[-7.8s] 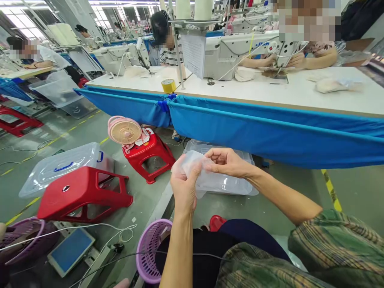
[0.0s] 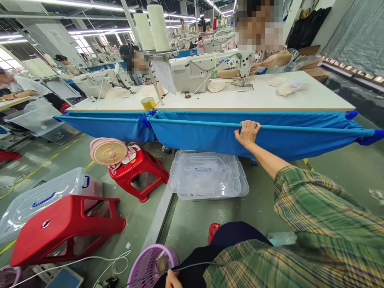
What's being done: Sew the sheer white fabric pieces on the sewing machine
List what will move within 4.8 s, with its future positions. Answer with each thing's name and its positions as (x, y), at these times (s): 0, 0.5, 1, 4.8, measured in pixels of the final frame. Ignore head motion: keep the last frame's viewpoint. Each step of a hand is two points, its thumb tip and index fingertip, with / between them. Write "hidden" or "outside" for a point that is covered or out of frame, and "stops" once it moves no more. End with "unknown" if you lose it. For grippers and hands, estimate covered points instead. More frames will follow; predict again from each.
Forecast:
right hand: (238, 132)/(240, 126) (239, 132)/(241, 124) (156, 212)/(144, 209) (111, 249)/(120, 227)

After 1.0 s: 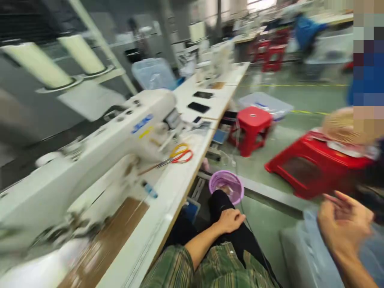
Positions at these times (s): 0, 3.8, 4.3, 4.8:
white power bank with black end: (193, 119) (343, 159) outside outside
right hand: (328, 208)/(337, 195) (327, 183)/(330, 179) outside outside

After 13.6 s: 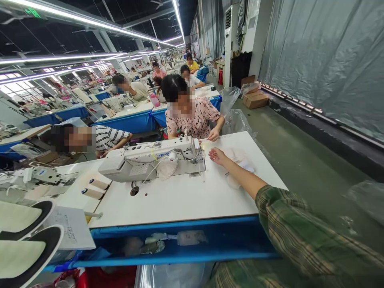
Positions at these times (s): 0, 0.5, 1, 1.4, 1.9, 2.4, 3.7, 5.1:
sheer white fabric piece: hidden (209, 148) (203, 181) outside outside outside outside outside
right hand: (211, 146)/(210, 148) (210, 143)/(208, 144) (207, 188)/(197, 179) outside outside outside outside outside

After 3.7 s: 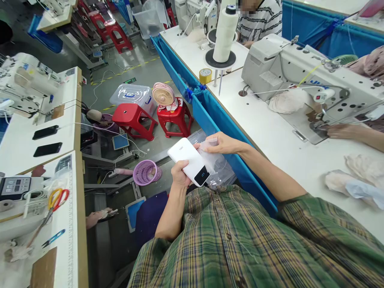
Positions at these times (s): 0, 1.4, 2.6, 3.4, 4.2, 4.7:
sheer white fabric piece: (209, 150) (169, 135) (153, 130) (162, 127) (144, 134) (111, 148)
white power bank with black end: (189, 162) (151, 145) (126, 143) (146, 135) (127, 145) (99, 167)
left hand: (188, 162)/(196, 145) (148, 146)/(158, 135) (124, 144)/(133, 134) (145, 138)/(152, 128) (126, 147)/(136, 134) (96, 169)/(103, 155)
right hand: (203, 152)/(208, 153) (167, 129)/(170, 131) (148, 117)/(151, 124) (149, 121)/(155, 125) (139, 138)/(145, 138) (110, 152)/(116, 152)

